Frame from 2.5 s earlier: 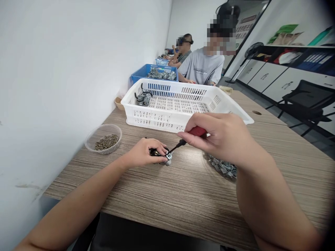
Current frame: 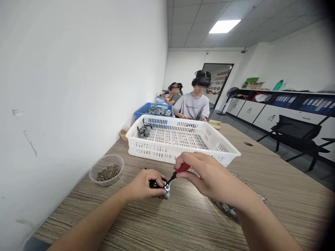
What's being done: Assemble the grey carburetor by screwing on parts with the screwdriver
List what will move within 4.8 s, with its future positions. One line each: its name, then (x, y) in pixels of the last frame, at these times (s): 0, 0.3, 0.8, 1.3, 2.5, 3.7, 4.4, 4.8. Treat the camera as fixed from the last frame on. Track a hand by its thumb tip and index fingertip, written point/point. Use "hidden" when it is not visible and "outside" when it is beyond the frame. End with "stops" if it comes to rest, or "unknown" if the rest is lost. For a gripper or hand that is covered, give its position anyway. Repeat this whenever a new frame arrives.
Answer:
red-handled screwdriver: (178, 172) (178, 172) (178, 171) (175, 167) (180, 165) (186, 164) (185, 165) (187, 170)
left hand: (166, 193)/(164, 190) (165, 194)/(163, 189) (165, 193)/(163, 187) (167, 193)/(168, 184) stops
right hand: (179, 170)/(179, 171) (175, 170)/(178, 169) (173, 168)/(177, 170) (174, 168)/(174, 162) (176, 165)/(177, 157) (184, 161)/(186, 158) (181, 163)/(183, 160) (187, 171)/(182, 167)

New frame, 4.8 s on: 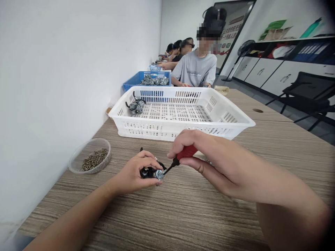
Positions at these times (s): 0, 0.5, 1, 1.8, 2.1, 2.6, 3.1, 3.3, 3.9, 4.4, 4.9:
red-handled screwdriver: (181, 158) (179, 162) (181, 161) (180, 159) (187, 173) (180, 168) (182, 160) (181, 160) (181, 165) (183, 160) (185, 166)
right hand: (181, 160)/(173, 155) (180, 167)/(170, 161) (183, 165)/(182, 163) (178, 168)/(179, 159) (179, 173)/(185, 173) (173, 165)/(183, 165) (174, 158)/(192, 153) (183, 164)/(182, 158) (186, 170)/(184, 169) (185, 165)/(180, 157) (187, 169)/(183, 169)

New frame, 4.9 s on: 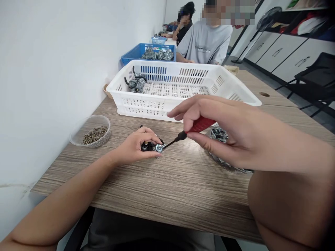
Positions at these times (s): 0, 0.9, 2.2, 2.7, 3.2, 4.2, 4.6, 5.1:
red-handled screwdriver: (188, 132) (186, 131) (186, 132) (187, 130) (180, 132) (188, 135) (188, 130) (191, 132)
right hand: (191, 134)/(187, 134) (178, 128)/(194, 127) (183, 134)/(189, 132) (183, 129)/(189, 127) (187, 134)/(180, 136) (194, 141)/(186, 137) (186, 135)/(190, 128) (188, 133)/(196, 131)

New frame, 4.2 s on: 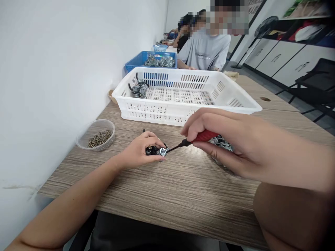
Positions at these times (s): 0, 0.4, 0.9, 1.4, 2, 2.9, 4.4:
red-handled screwdriver: (192, 140) (192, 135) (194, 137) (189, 136) (204, 126) (189, 132) (190, 131)
right hand: (198, 145)/(189, 141) (190, 140)/(193, 133) (192, 137)/(199, 136) (191, 134)/(192, 133) (198, 126)/(204, 117) (183, 133)/(190, 126) (183, 132)/(189, 125)

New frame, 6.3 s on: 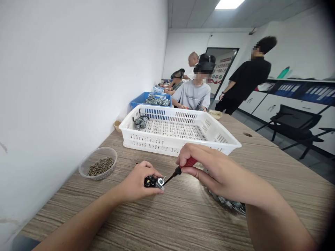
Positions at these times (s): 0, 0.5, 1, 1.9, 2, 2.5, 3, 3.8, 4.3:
red-handled screwdriver: (182, 168) (180, 172) (183, 172) (182, 165) (182, 166) (186, 165) (181, 165) (180, 154) (179, 155)
left hand: (163, 193)/(163, 180) (163, 191)/(164, 178) (165, 189)/(163, 178) (164, 184)/(162, 176) stops
right hand: (185, 167)/(184, 168) (180, 168)/(182, 172) (180, 167)/(185, 170) (180, 154)/(190, 161) (180, 153)/(190, 160) (188, 164)/(186, 163) (179, 159)/(184, 161) (180, 148)/(183, 147) (178, 149)/(181, 148)

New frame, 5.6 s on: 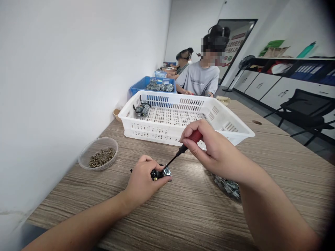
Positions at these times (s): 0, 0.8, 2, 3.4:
grey and black carburetor: (162, 174) (165, 181) (164, 179) (167, 180)
red-handled screwdriver: (186, 146) (193, 156) (194, 162) (197, 171)
left hand: (169, 177)/(164, 172) (172, 186)/(168, 178) (171, 185)/(166, 178) (170, 189)/(168, 180)
right hand: (185, 142)/(186, 138) (200, 158)/(189, 147) (198, 153)/(197, 157) (195, 155)/(209, 169)

